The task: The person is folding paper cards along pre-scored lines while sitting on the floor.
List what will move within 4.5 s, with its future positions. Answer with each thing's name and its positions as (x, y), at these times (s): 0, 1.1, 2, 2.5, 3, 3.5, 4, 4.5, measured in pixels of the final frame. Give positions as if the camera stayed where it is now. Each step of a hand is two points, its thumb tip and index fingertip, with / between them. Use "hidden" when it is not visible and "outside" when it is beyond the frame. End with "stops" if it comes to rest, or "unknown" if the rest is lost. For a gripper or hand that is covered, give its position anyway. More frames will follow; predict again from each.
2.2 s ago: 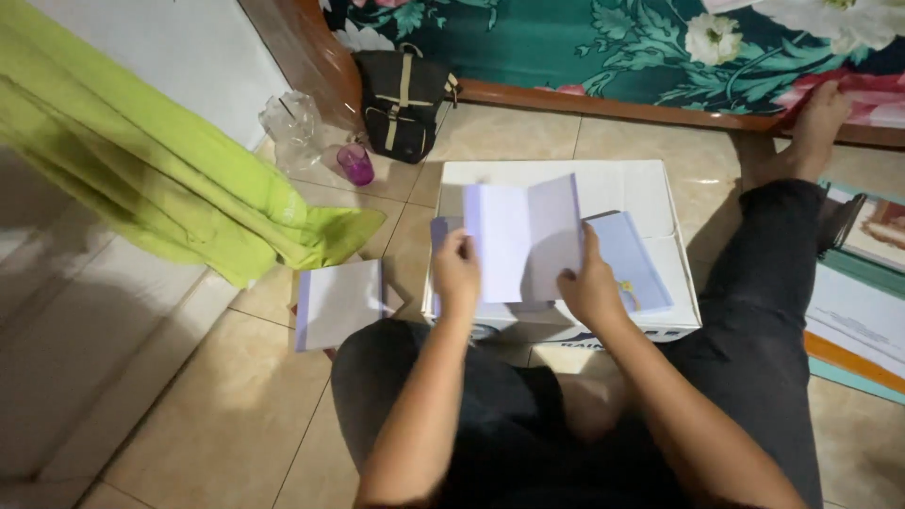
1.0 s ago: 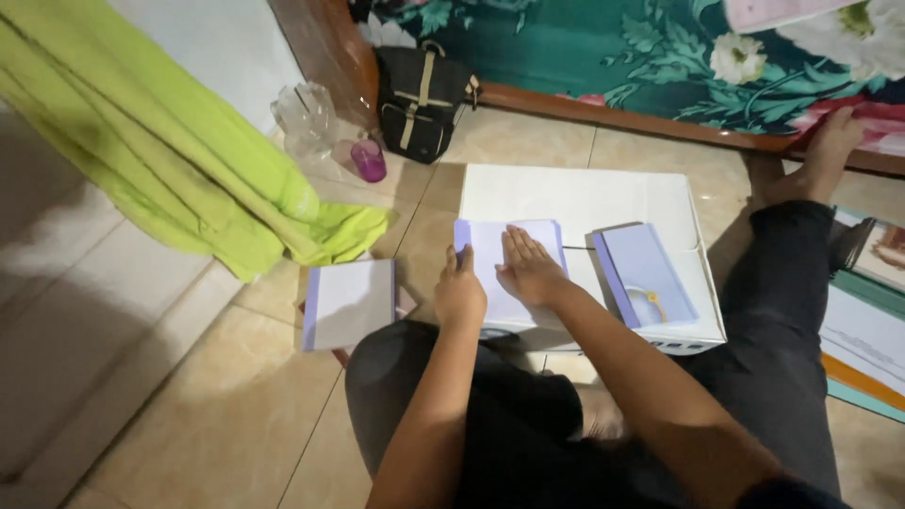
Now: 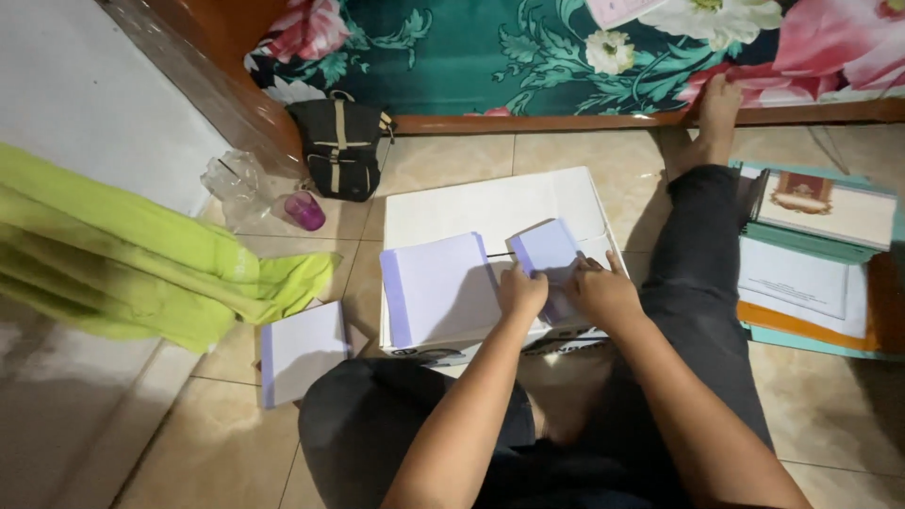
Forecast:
lavender paper card: (552, 264) (547, 257) (427, 296) (427, 298) (433, 297) (433, 297) (433, 297) hidden
lavender paper card: hidden hidden (556, 273) (556, 273) (556, 273) (547, 276) (550, 257) (440, 285)
left hand: (538, 277)/(531, 273) (534, 263)/(534, 263) (399, 316)/(389, 282) (401, 315)/(389, 283) (406, 309)/(391, 276) (529, 296)/(517, 290) (540, 268)/(535, 269) (393, 295)/(388, 293)
right hand: (570, 285)/(576, 277) (548, 285)/(573, 260) (435, 300)/(430, 273) (430, 310)/(432, 277) (459, 339)/(449, 320) (568, 314)/(570, 283) (554, 297)/(573, 268) (489, 300)/(494, 287)

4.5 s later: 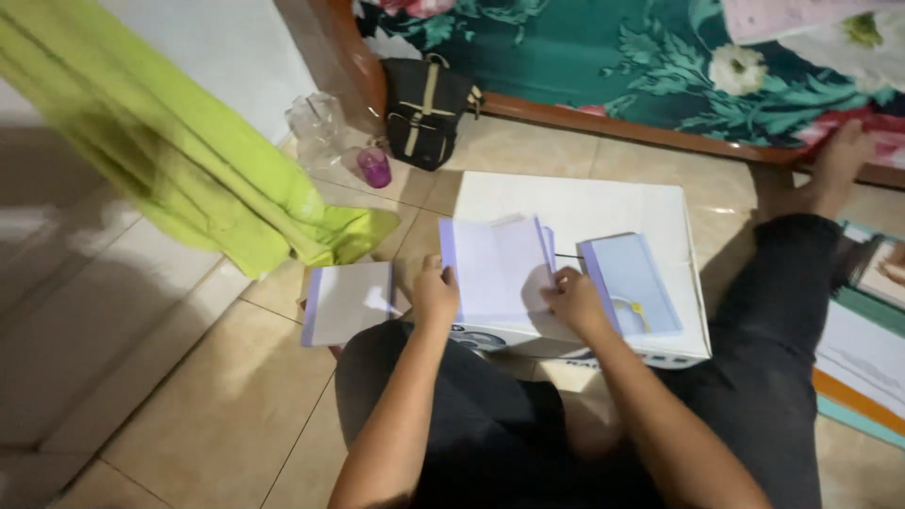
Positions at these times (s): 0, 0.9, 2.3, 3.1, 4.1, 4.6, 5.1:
lavender paper card: (498, 269) (486, 282) (485, 282) hidden hidden hidden hidden
lavender paper card: (631, 284) (631, 284) (610, 283) (489, 267) (482, 276) stops
left hand: (449, 269)/(444, 265) (456, 288)/(442, 252) (595, 297)/(584, 286) (449, 274)/(434, 240) (453, 278)/(440, 253) stops
right hand: (546, 294)/(553, 282) (481, 299)/(477, 264) (636, 321)/(646, 302) (534, 292)/(548, 261) (489, 310)/(490, 282) (462, 265)/(467, 235) (500, 343)/(490, 322)

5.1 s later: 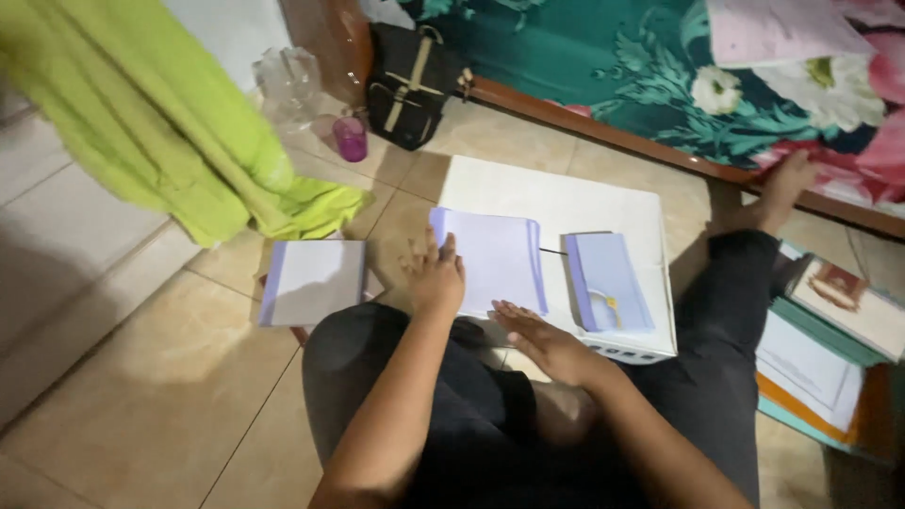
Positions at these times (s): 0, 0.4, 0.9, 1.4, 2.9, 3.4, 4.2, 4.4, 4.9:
lavender paper card: (608, 281) (603, 280) (613, 273) (526, 247) (488, 261) (492, 262) (475, 262) stops
lavender paper card: hidden hidden hidden (614, 284) (614, 284) (614, 284) (614, 284) (597, 274) (598, 268)
left hand: (459, 261)/(451, 237) (573, 290)/(562, 279) (605, 281)/(591, 267) (474, 247)/(473, 245) (450, 263)/(426, 238) (455, 263)/(433, 241) (538, 280)/(540, 273) (577, 284)/(565, 278) (583, 273)/(579, 276)
right hand: (513, 333)/(498, 310) (619, 317)/(630, 287) (621, 311)/(634, 285) (573, 290)/(585, 267) (522, 311)/(531, 280) (538, 297)/(550, 273) (633, 291)/(634, 280) (623, 313)/(625, 300) (611, 314)/(618, 305)

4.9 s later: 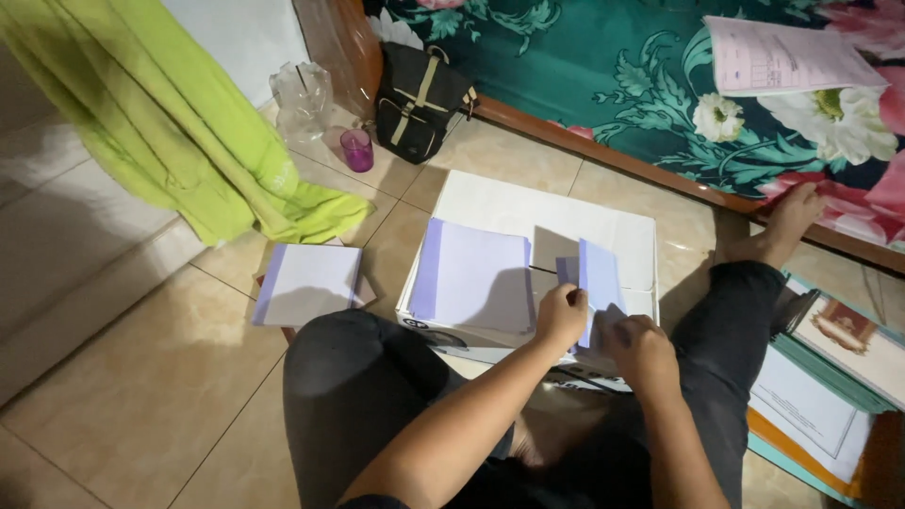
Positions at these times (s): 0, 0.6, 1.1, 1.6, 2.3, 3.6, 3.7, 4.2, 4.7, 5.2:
lavender paper card: (601, 291) (532, 261) (497, 279) (496, 279) (494, 279) (481, 277) (481, 277) (481, 277) hidden hidden
lavender paper card: hidden (612, 302) (612, 302) (612, 302) (612, 302) (603, 304) (606, 306) (626, 297) (505, 292) (493, 282)
left hand: (584, 295)/(581, 297) (471, 254)/(470, 244) (469, 278)/(460, 251) (484, 288)/(461, 259) (479, 283)/(459, 253) (576, 314)/(554, 291) (583, 316)/(563, 304) (610, 304)/(605, 300) (455, 289)/(448, 261) (473, 291)/(466, 263)
right hand: (610, 337)/(618, 329) (561, 290)/(576, 285) (535, 299)/(551, 282) (529, 312)/(541, 288) (495, 300)/(492, 271) (611, 337)/(629, 314) (614, 338)/(634, 317) (616, 332)/(635, 312) (541, 316)/(557, 296) (508, 311)/(500, 282)

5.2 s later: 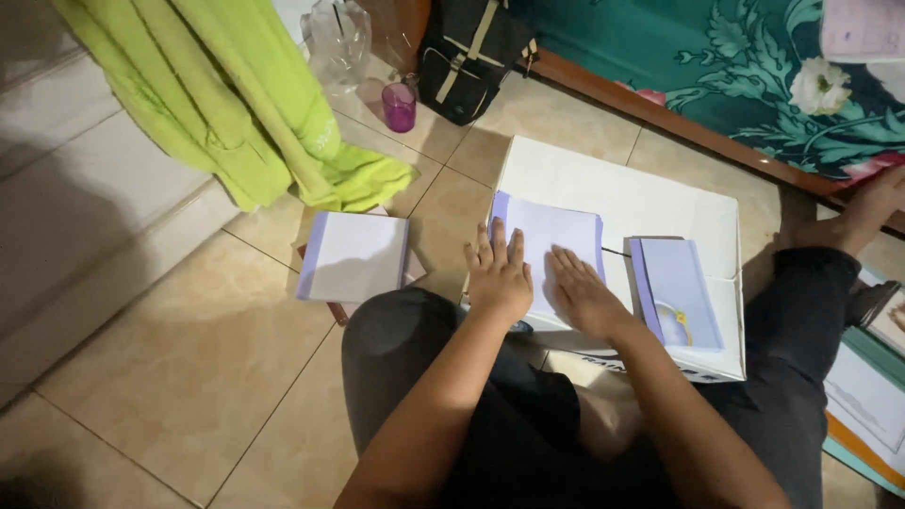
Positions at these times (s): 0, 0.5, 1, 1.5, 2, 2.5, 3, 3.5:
lavender paper card: (676, 293) (676, 293) (676, 293) (674, 290) (681, 287) (677, 287) (669, 262) (554, 261)
left hand: (525, 264)/(516, 233) (524, 264)/(517, 231) (528, 265)/(521, 231) (639, 291)/(637, 275) (676, 286)/(664, 265) (660, 284)/(651, 275) (665, 258)/(655, 256) (510, 247)/(500, 227)
right hand: (560, 286)/(551, 255) (546, 292)/(549, 257) (552, 290)/(552, 252) (679, 310)/(728, 284) (688, 321)/(722, 296) (705, 309)/(729, 301) (680, 311)/(704, 281) (606, 293)/(615, 275)

